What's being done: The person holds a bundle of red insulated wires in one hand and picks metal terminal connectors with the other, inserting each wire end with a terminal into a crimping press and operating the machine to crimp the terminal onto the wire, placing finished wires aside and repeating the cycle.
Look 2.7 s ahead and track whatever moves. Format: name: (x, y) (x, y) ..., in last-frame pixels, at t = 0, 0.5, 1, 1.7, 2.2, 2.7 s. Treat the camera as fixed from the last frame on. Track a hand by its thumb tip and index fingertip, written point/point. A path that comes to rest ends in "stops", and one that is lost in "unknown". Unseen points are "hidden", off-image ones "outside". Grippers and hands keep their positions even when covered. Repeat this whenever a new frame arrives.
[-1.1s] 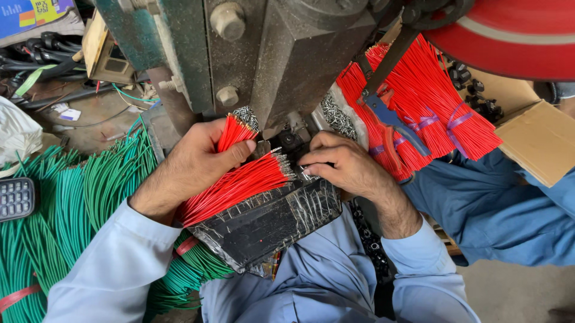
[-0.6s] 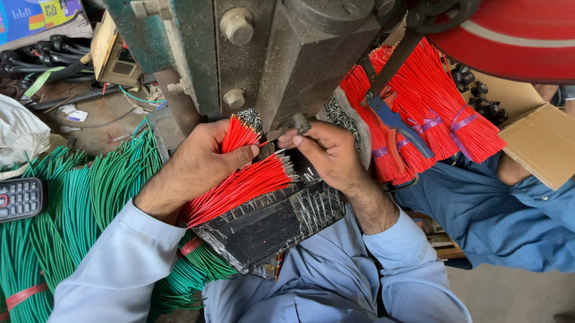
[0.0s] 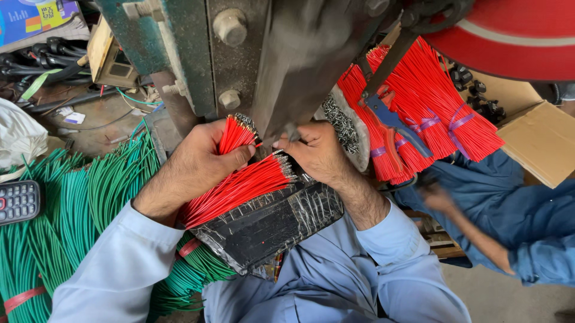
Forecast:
right hand: (278, 143)/(284, 145) (307, 163)/(302, 155) (298, 148)/(293, 144) (280, 143)/(278, 144) (301, 163)/(296, 158) (303, 158)/(297, 154)

